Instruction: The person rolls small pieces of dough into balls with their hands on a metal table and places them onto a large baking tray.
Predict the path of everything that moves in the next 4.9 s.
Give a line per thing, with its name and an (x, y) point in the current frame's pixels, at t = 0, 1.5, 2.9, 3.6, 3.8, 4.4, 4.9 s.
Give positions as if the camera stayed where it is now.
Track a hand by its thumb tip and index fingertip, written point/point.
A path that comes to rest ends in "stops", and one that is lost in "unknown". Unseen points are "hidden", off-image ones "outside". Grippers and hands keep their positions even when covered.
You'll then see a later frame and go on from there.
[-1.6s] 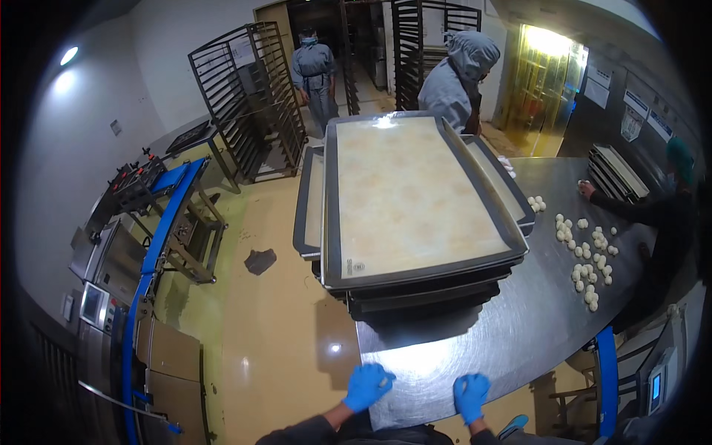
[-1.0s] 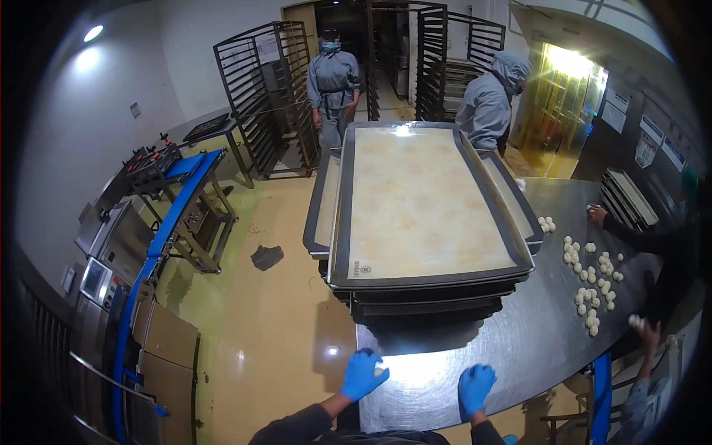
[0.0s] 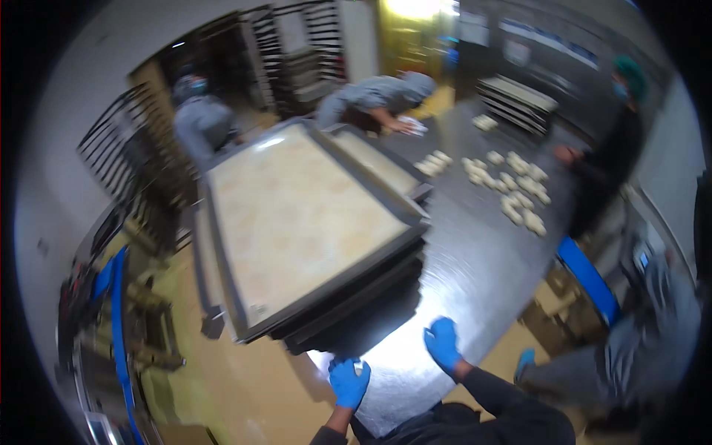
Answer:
small white dough ball: (358, 367) (364, 386) (357, 363) (355, 368) (374, 381) (353, 366) (362, 371)
small white dough ball: hidden hidden (425, 382) (422, 393) (396, 388) (424, 391) (406, 393)
left hand: (367, 364)/(359, 363) (369, 390)/(374, 382) (366, 369)/(368, 363) (365, 376)/(361, 372) (381, 380)/(380, 375) (361, 369)/(364, 361) (362, 380)/(370, 356)
right hand: (425, 334)/(431, 334) (386, 378)/(392, 378) (416, 379)/(419, 378) (416, 385)/(420, 386) (393, 380)/(397, 382) (416, 387)/(426, 382) (395, 401)/(423, 388)

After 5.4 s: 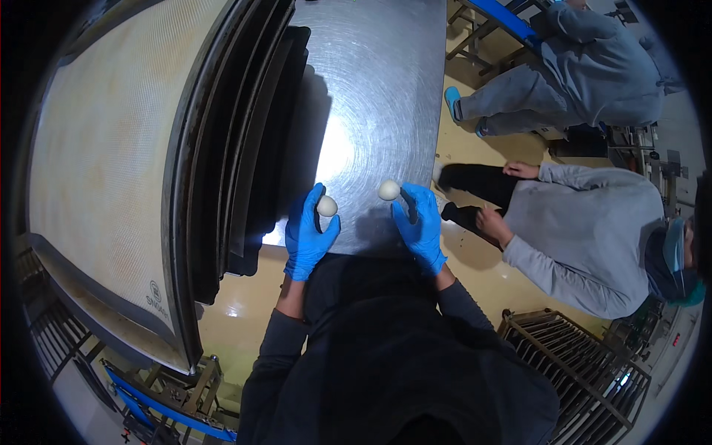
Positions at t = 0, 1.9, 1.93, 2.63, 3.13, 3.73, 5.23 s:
small white dough ball: (326, 206) (326, 209) (326, 208) (322, 210) (315, 215) (337, 56) outside
small white dough ball: (388, 190) (385, 193) (384, 195) hidden hidden (348, 63) outside
small white dough ball: hidden outside outside outside outside outside (339, 97)
small white dough ball: hidden outside outside outside outside outside (364, 123)
left hand: (334, 217)/(318, 185) (338, 214)/(322, 189) (337, 214)/(322, 190) (323, 209)/(308, 192) (307, 218)/(299, 205) (323, 218)/(308, 206) (330, 194)/(310, 181)
right hand: (395, 204)/(407, 185) (384, 203)/(384, 178) (384, 202)/(382, 180) (340, 210)/(319, 188) (322, 218)/(315, 212) (330, 74)/(331, 55) (349, 109)/(335, 100)

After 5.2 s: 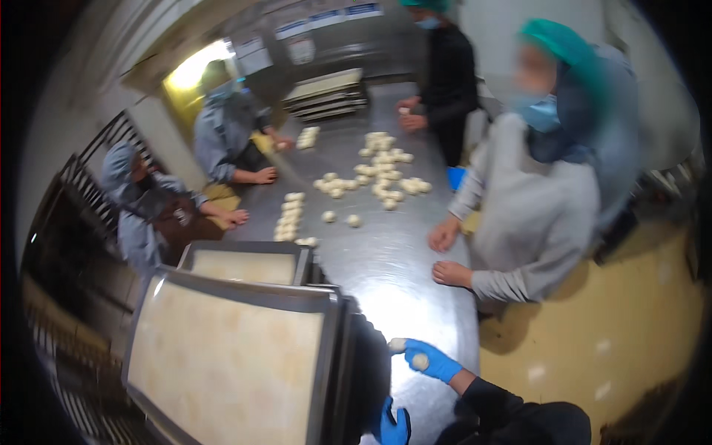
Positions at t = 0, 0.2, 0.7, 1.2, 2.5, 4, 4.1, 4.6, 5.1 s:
small white dough ball: (397, 345) (405, 390) (400, 399) hidden (420, 386) (405, 422) (392, 411) (394, 396) (412, 393)
small white dough ball: (419, 362) (434, 406) (448, 387) hidden (436, 374) (447, 407) (454, 386) (445, 371) (434, 380)
left hand: (401, 411)/(385, 403) (413, 391)/(399, 377) (409, 394)/(401, 387) (424, 410)/(420, 406) (420, 385)/(413, 382) (412, 414)/(410, 407) (404, 408)/(401, 402) (406, 400)/(401, 395) (415, 396)/(407, 394)
right hand: (407, 349)/(395, 342) (417, 401)/(403, 391) (438, 378)/(445, 376) (430, 401)/(432, 398) (429, 368)/(435, 370) (435, 395)/(439, 392) (442, 384)/(446, 382) (435, 370)/(441, 370) (426, 384)/(431, 384)

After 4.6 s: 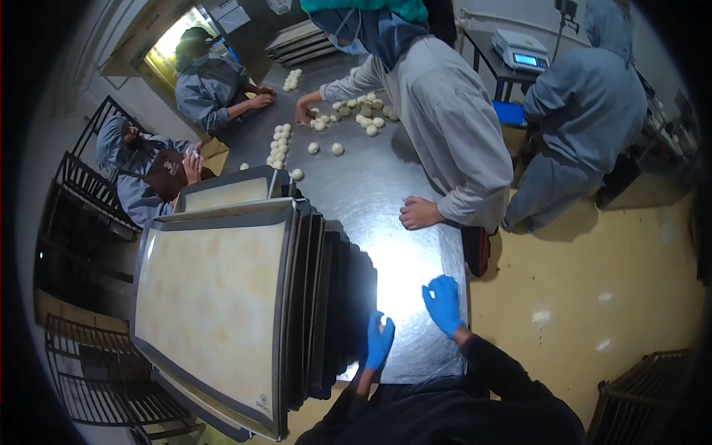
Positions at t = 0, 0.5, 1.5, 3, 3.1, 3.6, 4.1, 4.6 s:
small white dough ball: (383, 322) (400, 318) (389, 344) (385, 333) (385, 333) (391, 305) (285, 159) (283, 167)
small white dough ball: (432, 294) (421, 305) (440, 313) (398, 336) (399, 335) (402, 307) (340, 228) (294, 166)
left hand: (396, 326)/(391, 321) (404, 322)/(396, 320) (397, 336)/(396, 334) (386, 350)/(367, 335) (385, 352)/(366, 338) (388, 355)/(374, 344) (387, 356)/(376, 350) (384, 350)/(372, 345)
right hand: (423, 294)/(429, 294) (414, 308)/(420, 309) (427, 308)/(434, 307) (402, 342)/(389, 319) (404, 344)/(388, 318) (394, 310)/(388, 301) (286, 166)/(282, 161) (313, 152)/(310, 150)

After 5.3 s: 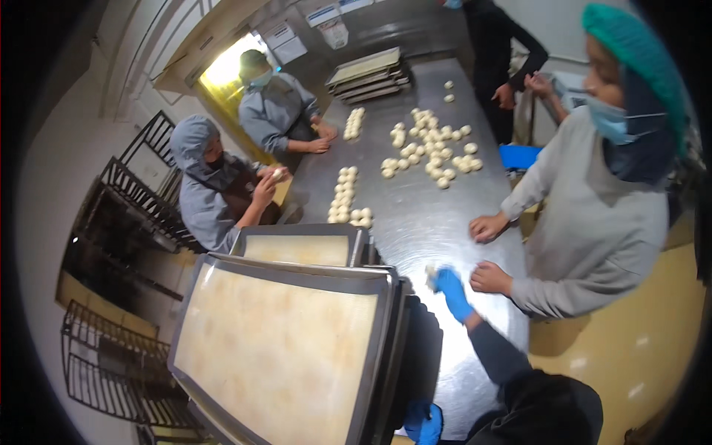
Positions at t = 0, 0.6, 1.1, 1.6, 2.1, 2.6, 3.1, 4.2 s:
small white dough ball: (431, 271) (441, 400) (445, 390) (432, 405) (435, 401) (437, 397) (445, 384) (461, 403)
small white dough ball: (434, 284) (483, 396) (475, 393) (483, 380) (491, 367) (499, 354) hidden (497, 378)
left hand: (433, 406)/(419, 398) (449, 387)/(448, 382) (454, 383)/(452, 384) (444, 397)/(444, 394) (440, 383)/(440, 380) (448, 391)/(446, 386) (453, 381)/(453, 376) (468, 394)/(465, 389)
right hand: (429, 277)/(428, 279) (476, 393)/(480, 384) (464, 389)/(472, 388) (487, 365)/(494, 368) (486, 354)/(490, 354) (493, 352)/(499, 353) (490, 352)/(495, 352) (487, 371)/(494, 374)

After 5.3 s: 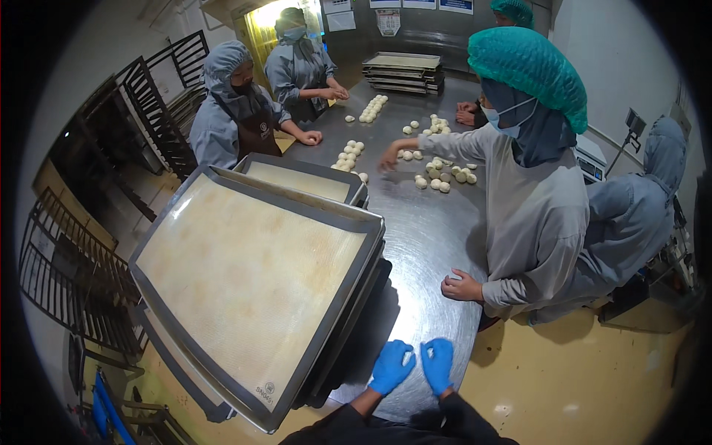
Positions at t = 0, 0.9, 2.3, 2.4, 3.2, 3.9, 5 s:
small white dough ball: (407, 357) hidden (412, 351) (404, 374) (398, 376) hidden hidden
small white dough ball: (429, 352) (436, 372) (434, 345) (429, 367) (429, 369) (425, 363) (420, 360)
left hand: (409, 361)/(405, 355) (403, 377)/(400, 372) (415, 353)/(411, 348) (408, 368)/(405, 364) (406, 367)/(403, 363) (407, 359)/(405, 355) (406, 360)/(403, 355)

